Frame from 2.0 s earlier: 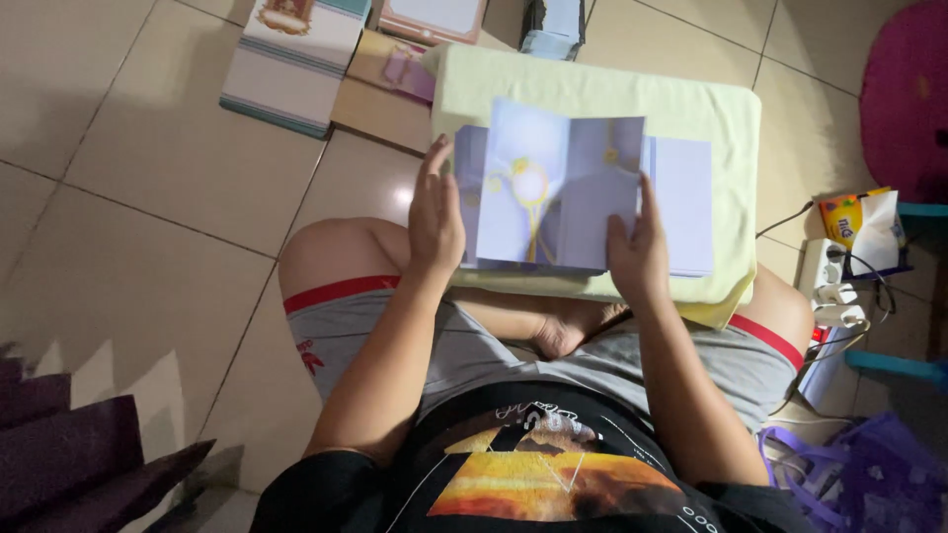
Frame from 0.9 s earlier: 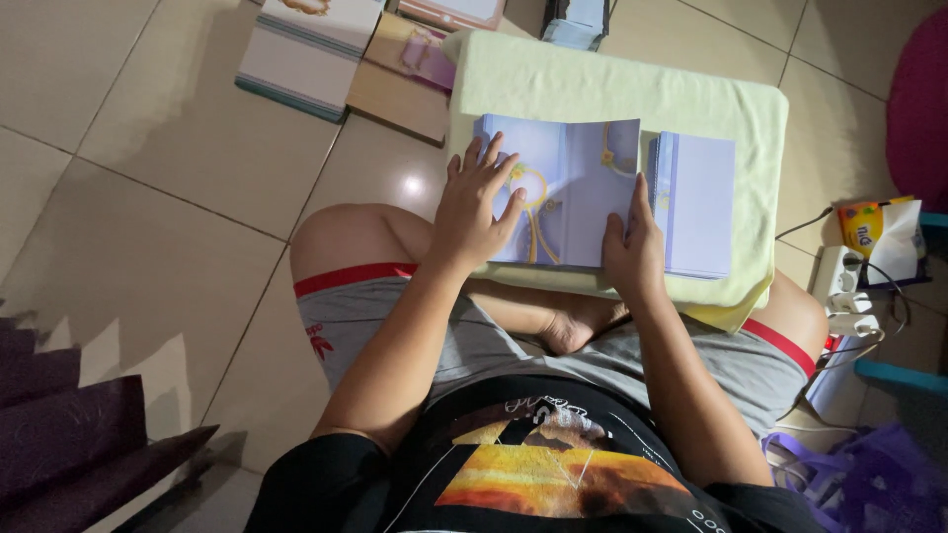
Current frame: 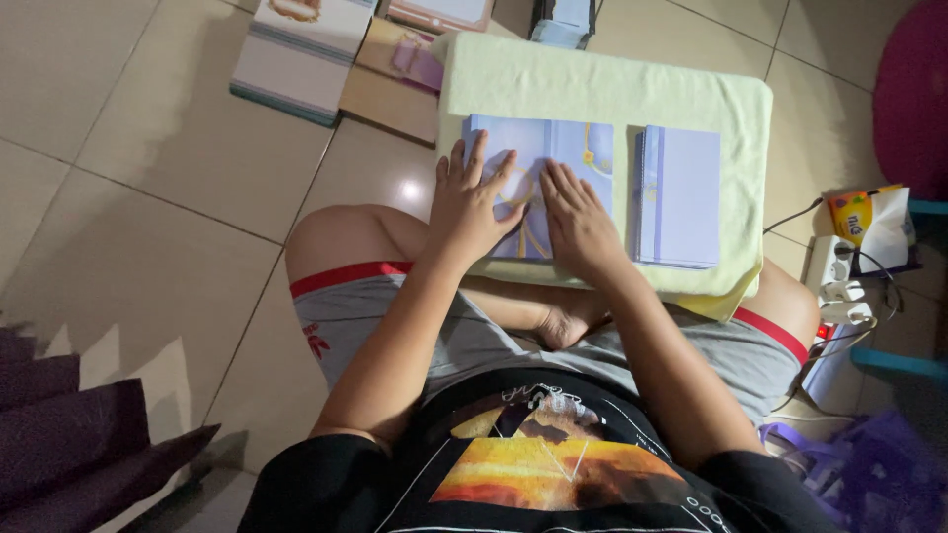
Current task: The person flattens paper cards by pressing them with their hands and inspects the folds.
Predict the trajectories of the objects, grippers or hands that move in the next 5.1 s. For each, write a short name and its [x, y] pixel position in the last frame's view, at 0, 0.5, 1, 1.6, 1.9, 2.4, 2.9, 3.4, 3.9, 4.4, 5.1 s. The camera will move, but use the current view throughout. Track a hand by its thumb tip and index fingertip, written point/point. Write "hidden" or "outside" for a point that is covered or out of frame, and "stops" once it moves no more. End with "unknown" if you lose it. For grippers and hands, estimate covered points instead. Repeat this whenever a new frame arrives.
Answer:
small table covered with pale green cloth: [601, 169] [601, 169] [601, 169] [601, 169] [601, 169] [601, 169] [601, 169] [598, 181] [635, 118] [683, 100] [656, 108]
lavender folded card with gold ornament: [544, 191] [541, 188] [541, 190] [540, 191] [536, 190] [536, 189] [536, 189] [603, 108] stops
left hand: [523, 207]/[512, 154] [524, 200]/[512, 150] [521, 197]/[509, 150] [527, 191]/[508, 154] [565, 175]/[558, 129] [550, 229]/[557, 180] [543, 243]/[554, 194] [480, 168]/[426, 159] [524, 106]/[474, 89] [581, 91]/[544, 75] [555, 104]/[502, 71]
right hand: [549, 215]/[539, 174] [549, 217]/[535, 178] [548, 251]/[539, 205] [584, 198]/[593, 159] [580, 199]/[586, 158] [581, 196]/[588, 153] [578, 195]/[587, 151] [764, 206]/[760, 205] [765, 200]/[783, 186] [797, 166]/[816, 157] [767, 179]/[805, 168]

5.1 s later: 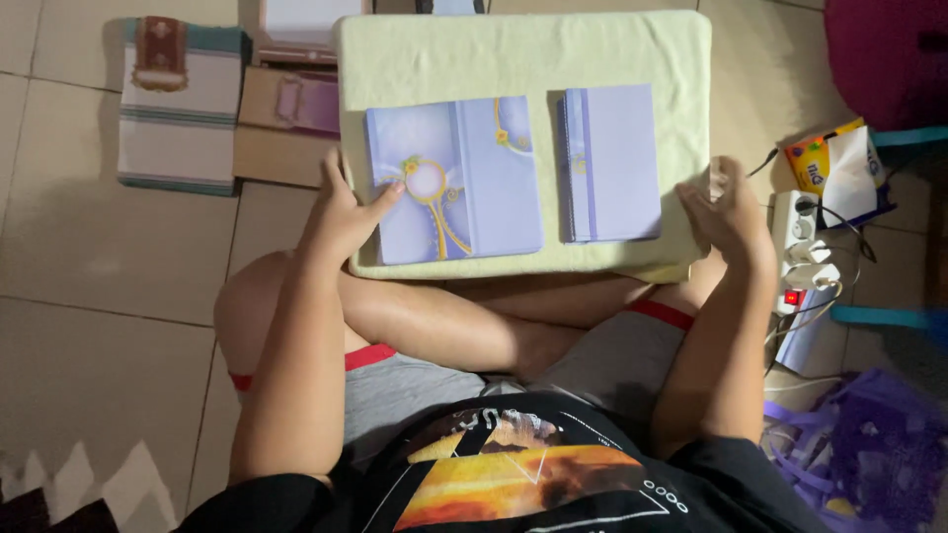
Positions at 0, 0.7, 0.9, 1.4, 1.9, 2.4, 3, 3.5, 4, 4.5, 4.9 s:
lavender folded card with gold ornament: [613, 163] [600, 157] [610, 141] [437, 163] [445, 168] [444, 166] [439, 169] [444, 170] stops
left hand: [401, 180]/[343, 148] [388, 150]/[395, 166] [363, 145]/[370, 149] [343, 140]/[326, 107] [429, 170]/[383, 125] [430, 174]/[395, 126] [450, 174]/[405, 124] [442, 170]/[410, 130] [435, 168]/[403, 129] [467, 147]/[454, 95] [468, 182]/[467, 130]
right hand: [674, 189]/[717, 164] [643, 159]/[642, 166] [718, 156]/[727, 190] [527, 168]/[537, 127] [533, 174]/[547, 128] [529, 175]/[539, 129] [473, 215]/[453, 182] [454, 230]/[446, 178] [481, 195]/[484, 145] stops

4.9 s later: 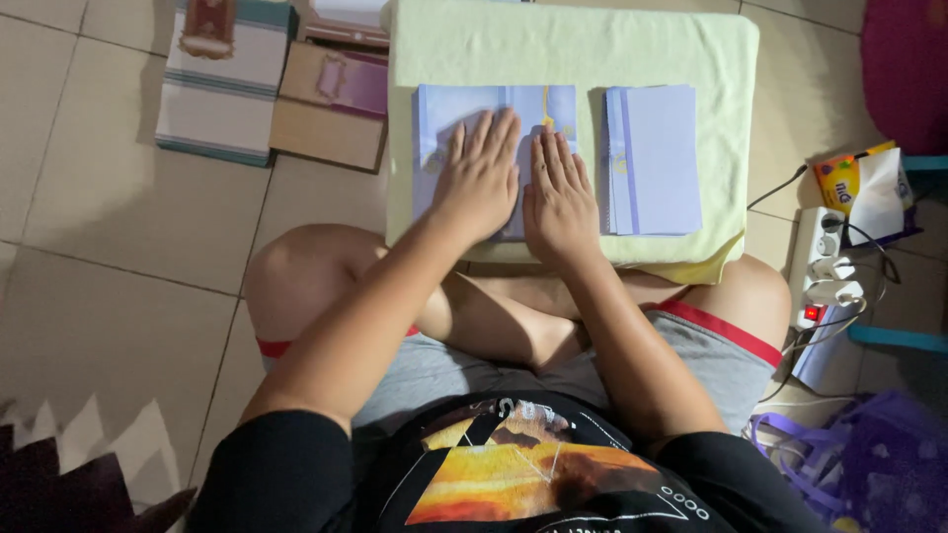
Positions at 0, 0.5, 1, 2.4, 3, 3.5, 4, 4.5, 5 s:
lavender folded card with gold ornament: [656, 160] [656, 160] [657, 158] [505, 160] [504, 160] [496, 161] stops
left hand: [514, 174]/[518, 122] [500, 183]/[506, 151] [478, 155]/[496, 147] [477, 160]/[443, 114] [489, 169]/[433, 115] [491, 171]/[459, 114] [496, 172]/[460, 116] [516, 154]/[519, 113] [504, 137]/[497, 86]
right hand: [529, 191]/[535, 141] [530, 200]/[536, 147] [628, 188]/[676, 166] [565, 178]/[573, 151] [560, 178]/[570, 147] [510, 168]/[499, 126] [504, 148]/[493, 101] [530, 170]/[549, 121] [535, 157]/[552, 106]

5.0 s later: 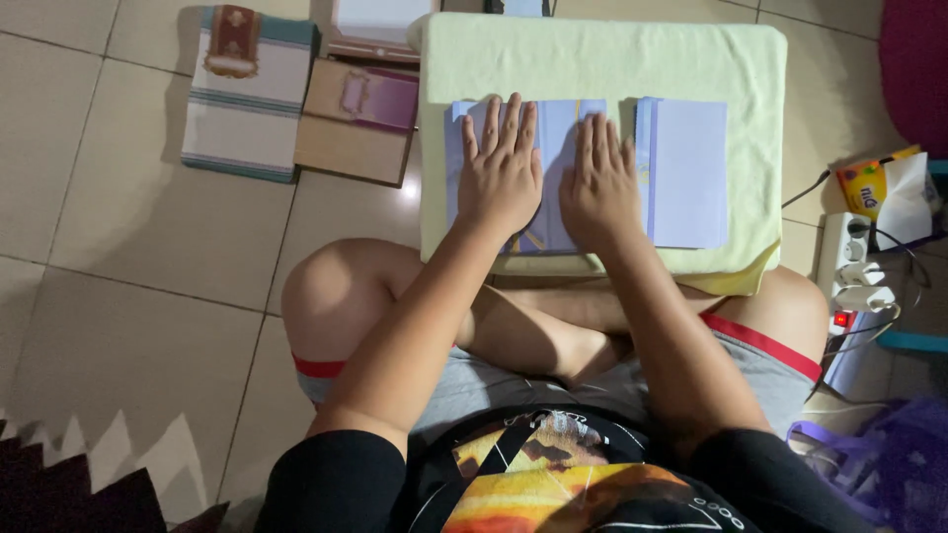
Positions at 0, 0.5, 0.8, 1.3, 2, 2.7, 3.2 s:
lavender folded card with gold ornament: [684, 173] [684, 173] [684, 173] [684, 173] [683, 175] [629, 146] [545, 180]
left hand: [539, 152]/[531, 102] [528, 151]/[523, 103] [529, 153]/[522, 103] [555, 167]/[550, 121] [531, 159]/[526, 135] [439, 135]/[455, 117] [507, 173]/[468, 124]
right hand: [569, 171]/[586, 120] [538, 166]/[529, 119] [559, 207]/[568, 157] [562, 213]/[570, 161] [643, 209]/[691, 176] [672, 204]/[686, 213] [606, 215]/[623, 166]

